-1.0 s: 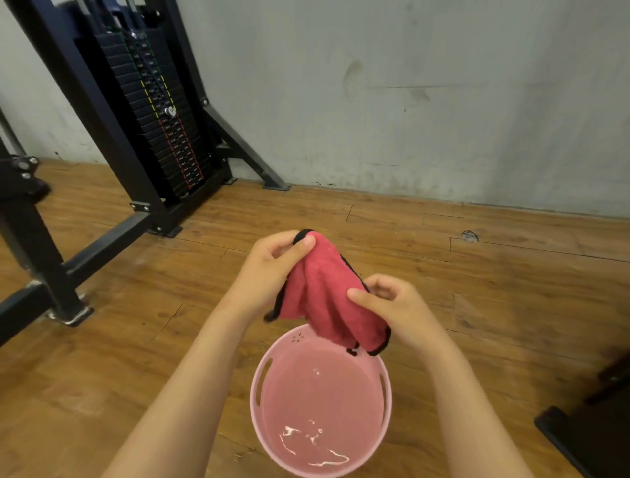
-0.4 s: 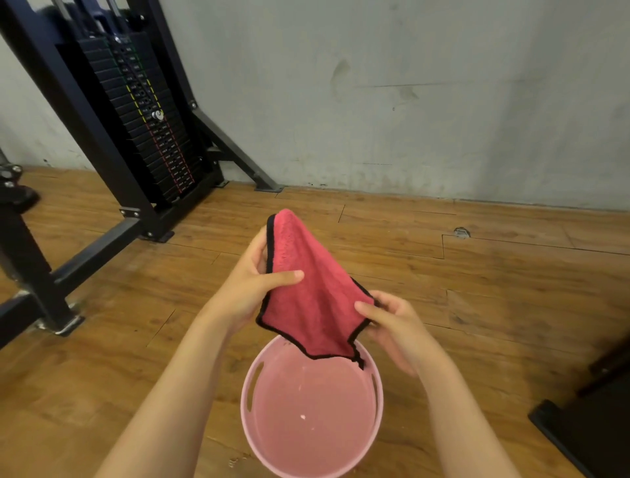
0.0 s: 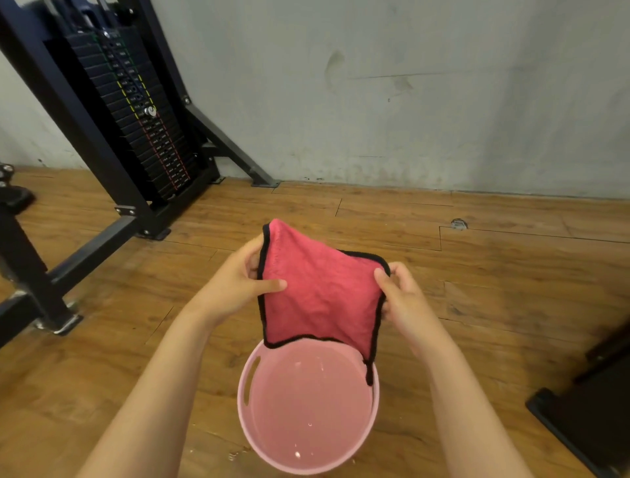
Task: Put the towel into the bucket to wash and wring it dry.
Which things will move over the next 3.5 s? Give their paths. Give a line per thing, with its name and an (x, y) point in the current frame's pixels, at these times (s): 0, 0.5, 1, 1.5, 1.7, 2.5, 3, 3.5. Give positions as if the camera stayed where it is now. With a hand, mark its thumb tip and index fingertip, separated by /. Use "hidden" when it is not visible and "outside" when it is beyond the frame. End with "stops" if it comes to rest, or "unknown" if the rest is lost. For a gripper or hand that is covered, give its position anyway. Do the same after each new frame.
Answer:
pink towel with black trim: (321, 294) (315, 300) (309, 295) (325, 307) (317, 307) (265, 312) (243, 384) (250, 387)
left hand: (289, 285)/(286, 230) (274, 286)/(260, 254) (260, 285)/(265, 278) (272, 267)/(275, 284) (293, 268)/(293, 283) (240, 285)/(254, 277) (233, 374)/(226, 364) (233, 373)/(232, 360)
right hand: (374, 266)/(369, 275) (373, 289)/(369, 275) (365, 289)/(359, 280) (372, 270)/(371, 280) (341, 274)/(344, 280) (287, 301)/(288, 297) (267, 375)/(264, 380) (266, 385)/(267, 390)

